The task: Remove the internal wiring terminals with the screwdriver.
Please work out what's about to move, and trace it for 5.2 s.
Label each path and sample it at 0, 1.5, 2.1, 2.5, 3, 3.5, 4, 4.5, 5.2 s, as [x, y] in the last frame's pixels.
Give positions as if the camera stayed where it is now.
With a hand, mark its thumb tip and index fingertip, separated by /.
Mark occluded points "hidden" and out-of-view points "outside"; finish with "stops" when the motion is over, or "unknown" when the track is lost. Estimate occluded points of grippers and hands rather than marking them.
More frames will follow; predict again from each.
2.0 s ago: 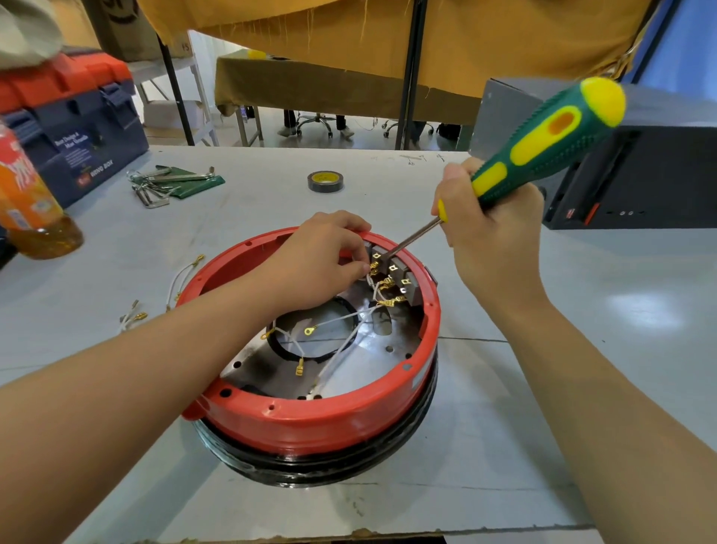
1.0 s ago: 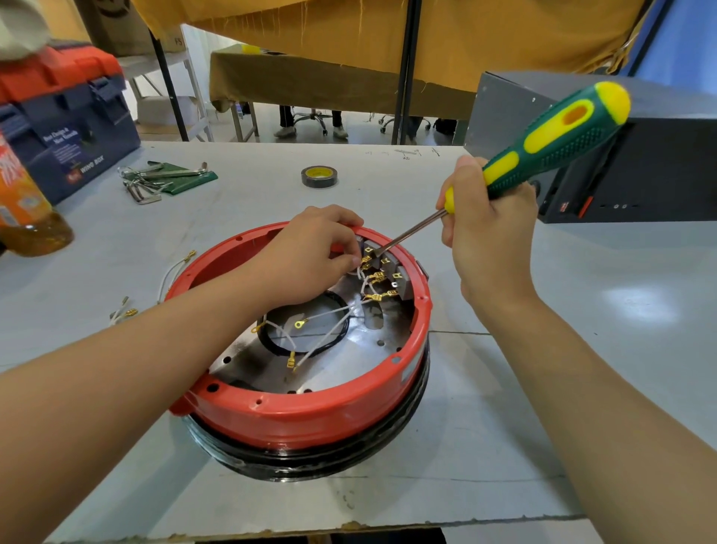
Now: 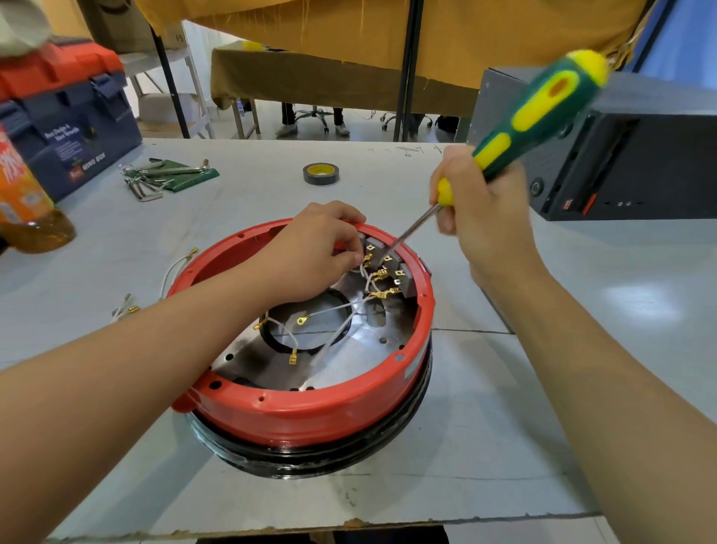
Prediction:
green and yellow screwdriver: [495, 151] [509, 165] [500, 183] [511, 173] [511, 175] [476, 198] [507, 179] [502, 170] [524, 166]
white wire with ring and spade terminals: [351, 313] [349, 303] [348, 304] [349, 302] [349, 304] [349, 304] [346, 302] [344, 300] [337, 297]
right hand: [438, 154]/[430, 200] [466, 153]/[452, 193] [455, 168]/[434, 213] [468, 162]/[451, 200] [467, 159]/[449, 204] [420, 182]/[417, 231] [465, 157]/[442, 206] [461, 148]/[441, 202] [481, 146]/[462, 194]

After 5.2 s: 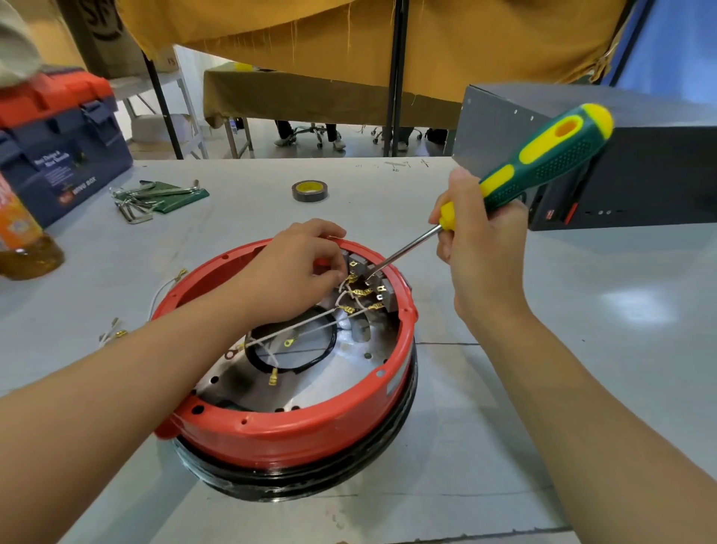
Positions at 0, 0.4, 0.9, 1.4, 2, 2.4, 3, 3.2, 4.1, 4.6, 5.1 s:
green and yellow screwdriver: [495, 185] [489, 188] [504, 181] [504, 183] [477, 210] [478, 205] [474, 200] [497, 193] [459, 223] [496, 191] [497, 194]
red and black round cooker base: [290, 367] [288, 368] [295, 364] [304, 365] stops
white wire with ring and spade terminals: [323, 315] [329, 318] [329, 318] [329, 318] [341, 325] stops
left hand: [344, 267]/[345, 275] [339, 260]/[332, 231] [342, 273]/[342, 256] [338, 268]/[342, 270] [367, 274]/[367, 282] stops
right hand: [454, 166]/[437, 212] [448, 173]/[432, 213] [456, 164]/[446, 204] [456, 164]/[460, 195] [421, 198]/[434, 211] [423, 194]/[424, 226] [424, 195]/[429, 238] [443, 184]/[436, 228] [409, 206]/[423, 244] [440, 190]/[443, 223] [441, 186]/[440, 226]

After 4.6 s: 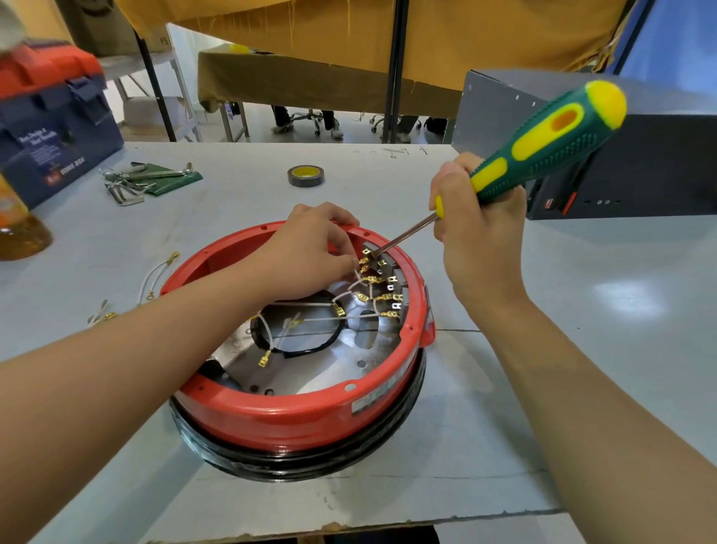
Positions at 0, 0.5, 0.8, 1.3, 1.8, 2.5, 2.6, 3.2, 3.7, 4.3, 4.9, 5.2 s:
green and yellow screwdriver: [496, 172] [497, 175] [504, 172] [485, 176] [520, 177] [476, 186] [465, 190] [448, 199] [445, 198] [459, 183] [481, 187] [484, 188]
red and black round cooker base: [297, 348] [297, 348] [297, 348] [297, 348] [297, 348] [297, 348] [297, 348] [297, 348] [297, 348] [299, 345] [285, 341] [303, 320]
white wire with ring and spade terminals: [329, 304] [330, 307] [320, 306] [326, 316] [327, 262] [192, 246] [129, 273] [89, 348] [67, 363] hidden hidden hidden
left hand: [360, 255]/[359, 269] [363, 256]/[359, 268] [358, 257]/[357, 269] [359, 260]/[357, 275] [348, 223]/[351, 238] [192, 177]/[198, 186] [140, 186]/[146, 193] [92, 304]/[83, 322] [191, 234]/[187, 236] [318, 257]/[328, 215] [279, 237]/[262, 223] [270, 237]/[247, 224]
right hand: [439, 171]/[441, 205] [439, 167]/[438, 208] [450, 166]/[453, 201] [439, 172]/[433, 208] [481, 147]/[470, 186] [444, 157]/[426, 195] [438, 160]/[418, 200] [420, 171]/[398, 209] [418, 171]/[402, 207] [413, 160]/[424, 193] [429, 166]/[443, 185] [430, 161]/[443, 182]

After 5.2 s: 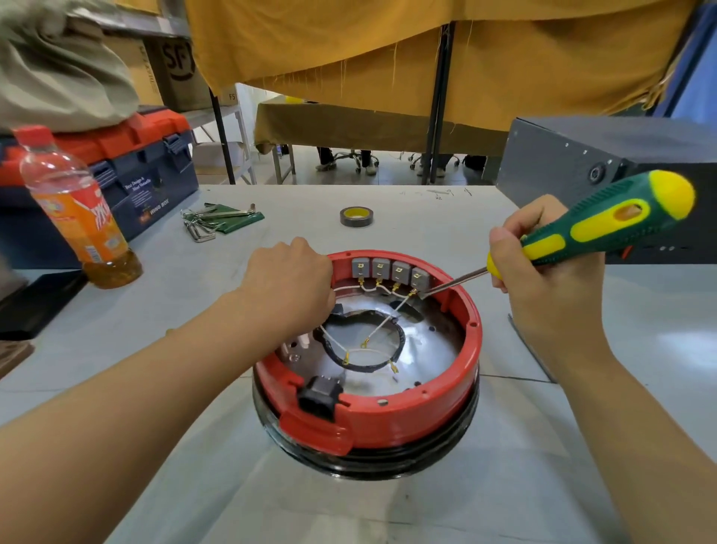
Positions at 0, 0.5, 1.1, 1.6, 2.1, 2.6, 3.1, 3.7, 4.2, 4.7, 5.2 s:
green and yellow screwdriver: [549, 247] [533, 251] [512, 265] [520, 258] [528, 250] [498, 254] [530, 260] [522, 257] [537, 240] [529, 239] [531, 242]
red and black round cooker base: [364, 359] [365, 358] [352, 365] stops
white branched wire with brass terminals: [387, 320] [387, 320] [387, 320] [377, 328] [376, 328] [376, 327] [377, 329] stops
left hand: [332, 277]/[312, 265] [406, 299]/[410, 245] [402, 303]/[410, 252] [402, 303]/[412, 294] [405, 306]/[407, 295] stops
right hand: [495, 220]/[508, 239] [478, 237]/[484, 255] [453, 253]/[463, 269] [465, 246]/[472, 276] [483, 236]/[484, 269] [457, 250]/[464, 282] [478, 240]/[477, 271] [468, 245]/[471, 270] [488, 231]/[483, 264] stops

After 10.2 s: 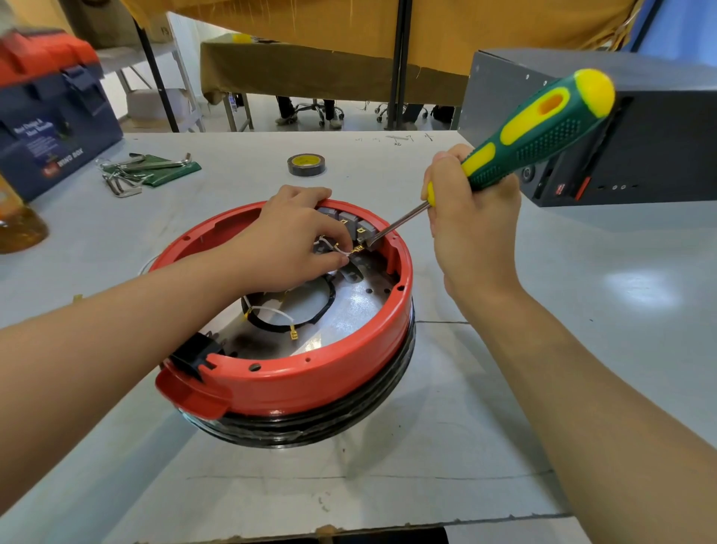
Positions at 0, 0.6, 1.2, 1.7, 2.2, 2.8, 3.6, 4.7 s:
green and yellow screwdriver: [485, 158] [489, 154] [462, 178] [497, 159] [477, 163] [449, 152] [461, 174] [451, 167]
red and black round cooker base: [283, 321] [284, 323] [284, 322] [285, 323] [293, 328] [289, 334] stops
white branched wire with brass terminals: [311, 279] [311, 280] [313, 280] [320, 271] [331, 273] [328, 287] stops
left hand: [348, 251]/[354, 244] [348, 251]/[354, 247] [346, 250]/[352, 249] [342, 245]/[347, 239] [333, 249]/[341, 206] [342, 258]/[346, 254] [354, 251]/[359, 255] [348, 249]/[351, 254]
right hand: [435, 158]/[438, 197] [437, 151]/[437, 197] [419, 172]/[423, 205] [441, 147]/[438, 182] [410, 147]/[433, 177] [402, 149]/[420, 185] [399, 173]/[414, 184] [397, 161]/[418, 185]

